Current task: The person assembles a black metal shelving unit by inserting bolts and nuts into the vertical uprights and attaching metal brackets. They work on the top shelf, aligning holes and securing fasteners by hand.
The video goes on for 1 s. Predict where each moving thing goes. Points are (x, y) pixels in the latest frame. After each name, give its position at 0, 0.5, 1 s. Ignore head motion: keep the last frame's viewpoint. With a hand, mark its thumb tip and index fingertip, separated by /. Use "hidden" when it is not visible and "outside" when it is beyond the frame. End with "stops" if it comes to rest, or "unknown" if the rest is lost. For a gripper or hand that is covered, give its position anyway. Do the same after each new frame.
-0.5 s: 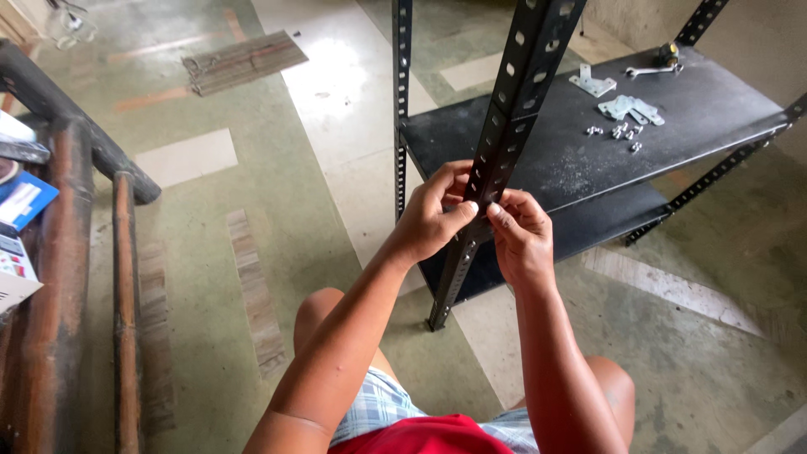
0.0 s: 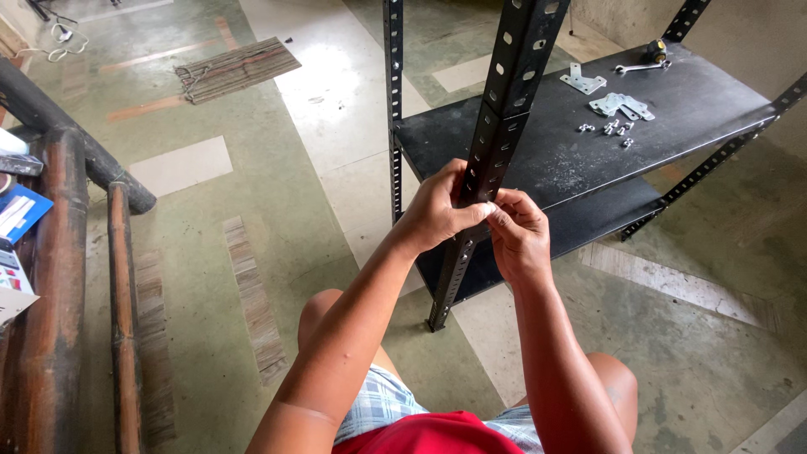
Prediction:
left hand: (488, 208)/(480, 184) (482, 186)/(481, 171) (470, 147)/(473, 176)

